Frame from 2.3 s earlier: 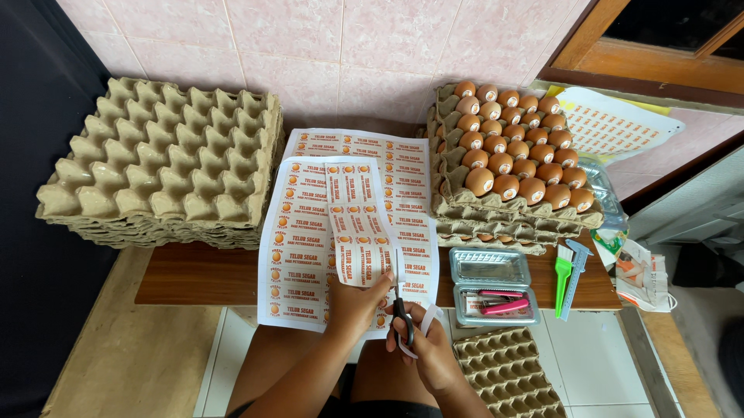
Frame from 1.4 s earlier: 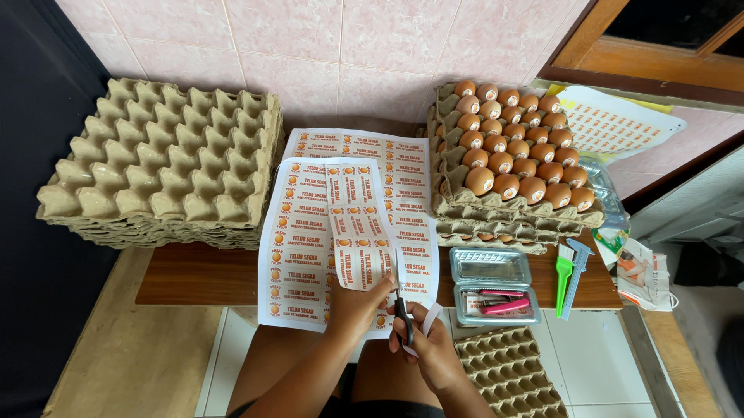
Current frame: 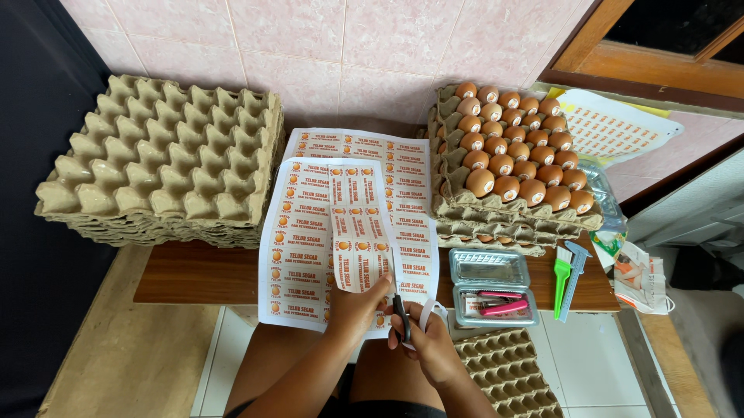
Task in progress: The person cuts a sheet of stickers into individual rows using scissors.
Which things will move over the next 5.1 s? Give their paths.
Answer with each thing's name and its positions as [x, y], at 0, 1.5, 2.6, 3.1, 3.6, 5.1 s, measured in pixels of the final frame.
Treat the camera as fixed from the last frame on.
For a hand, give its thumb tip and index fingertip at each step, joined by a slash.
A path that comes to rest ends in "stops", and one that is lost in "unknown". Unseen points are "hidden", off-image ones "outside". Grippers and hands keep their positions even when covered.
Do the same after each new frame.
black-handled scissors: [396, 296] [398, 289] [400, 285] stops
left hand: [388, 276]/[378, 263] [390, 279]/[380, 273] [391, 279]/[384, 274] [392, 280]/[384, 276] [394, 280]/[386, 274] [394, 282]/[388, 281]
right hand: [394, 317]/[383, 313] [398, 305]/[399, 288] [399, 302]/[402, 286] [401, 297]/[401, 284] stops

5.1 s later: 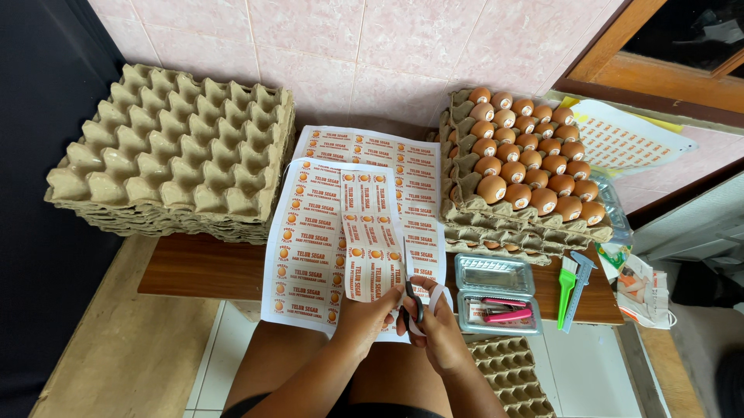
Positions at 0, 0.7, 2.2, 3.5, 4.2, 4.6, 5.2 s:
left hand: [402, 286]/[396, 284] [404, 288]/[397, 285] [405, 294]/[399, 285] [406, 300]/[397, 285] stops

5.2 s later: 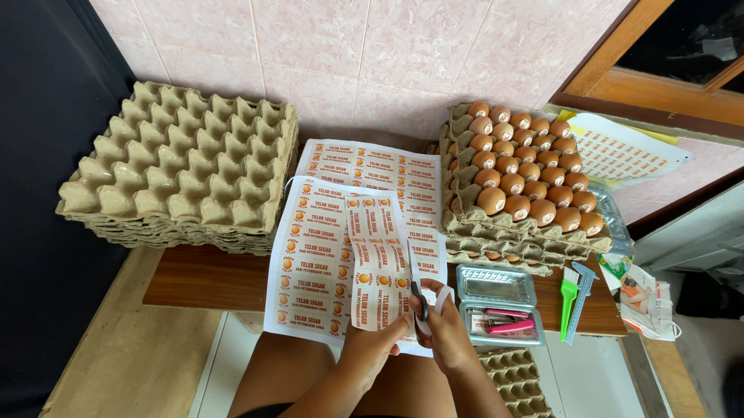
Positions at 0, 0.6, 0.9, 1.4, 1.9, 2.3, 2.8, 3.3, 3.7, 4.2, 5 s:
left hand: [410, 315]/[396, 295] [410, 318]/[398, 298] [409, 320]/[399, 300] [409, 319]/[400, 305] [374, 280]/[380, 273] [381, 269]/[381, 261] [381, 274]/[382, 264] [382, 274]/[383, 266] [383, 274]/[383, 266] [383, 277]/[384, 270] [383, 280]/[384, 275]

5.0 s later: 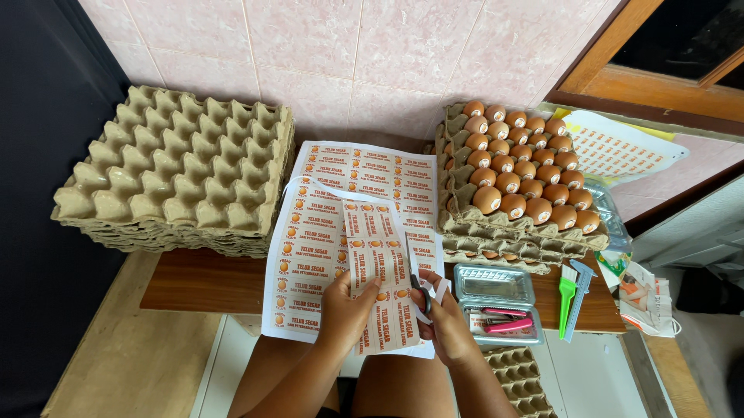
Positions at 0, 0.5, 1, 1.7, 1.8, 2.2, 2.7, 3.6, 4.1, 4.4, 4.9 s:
black-handled scissors: [414, 278] [415, 277] [415, 278] [412, 276] [412, 276] [412, 272] [413, 270] [412, 268] [415, 270] [414, 283] [463, 294]
three-row piece of sticker sheet: [377, 267] [379, 269] [378, 269] [376, 271] [376, 270] [376, 272] [378, 275] [377, 276] [381, 276] [374, 258] [344, 234]
left hand: [378, 281]/[380, 276] [379, 283]/[380, 278] [379, 284]/[380, 278] [378, 286]/[379, 281] [378, 286]/[379, 279] [378, 287]/[379, 282] [379, 288]/[381, 282] [379, 290]/[380, 286] [380, 289]/[381, 281] [367, 274]/[372, 268] [350, 257]/[360, 252]
right hand: [422, 293]/[416, 277] [415, 290]/[416, 276] [414, 292]/[418, 278] [414, 290]/[417, 277] [414, 290]/[417, 279] [414, 283]/[414, 272] [416, 282]/[416, 273] [415, 279]/[415, 271] [416, 283]/[417, 273] [433, 285]/[416, 276] [476, 307]/[454, 292]

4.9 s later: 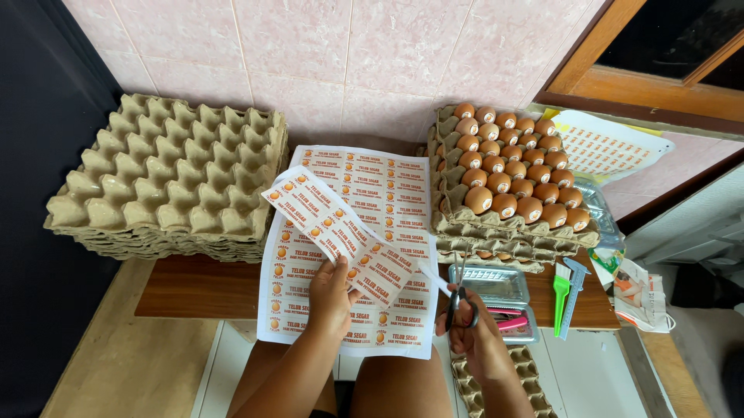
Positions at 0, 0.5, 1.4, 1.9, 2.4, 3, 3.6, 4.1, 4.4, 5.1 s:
black-handled scissors: [457, 293] [440, 272] [452, 222] [457, 219] [455, 251] [386, 304] [382, 289] stops
three-row piece of sticker sheet: [338, 236] [354, 250] [340, 228] [354, 235] [337, 235] [334, 244] stops
left hand: [344, 258]/[354, 254] [362, 269]/[361, 255] [321, 259]/[320, 250] [366, 262]/[368, 270] [364, 257]/[367, 263] [368, 260]/[371, 263] stops
right hand: [470, 305]/[448, 291] [413, 284]/[420, 277] [424, 237]/[438, 220] [428, 236]/[441, 220] [438, 262]/[437, 251] [380, 322]/[376, 320] [375, 303]/[370, 304] stops

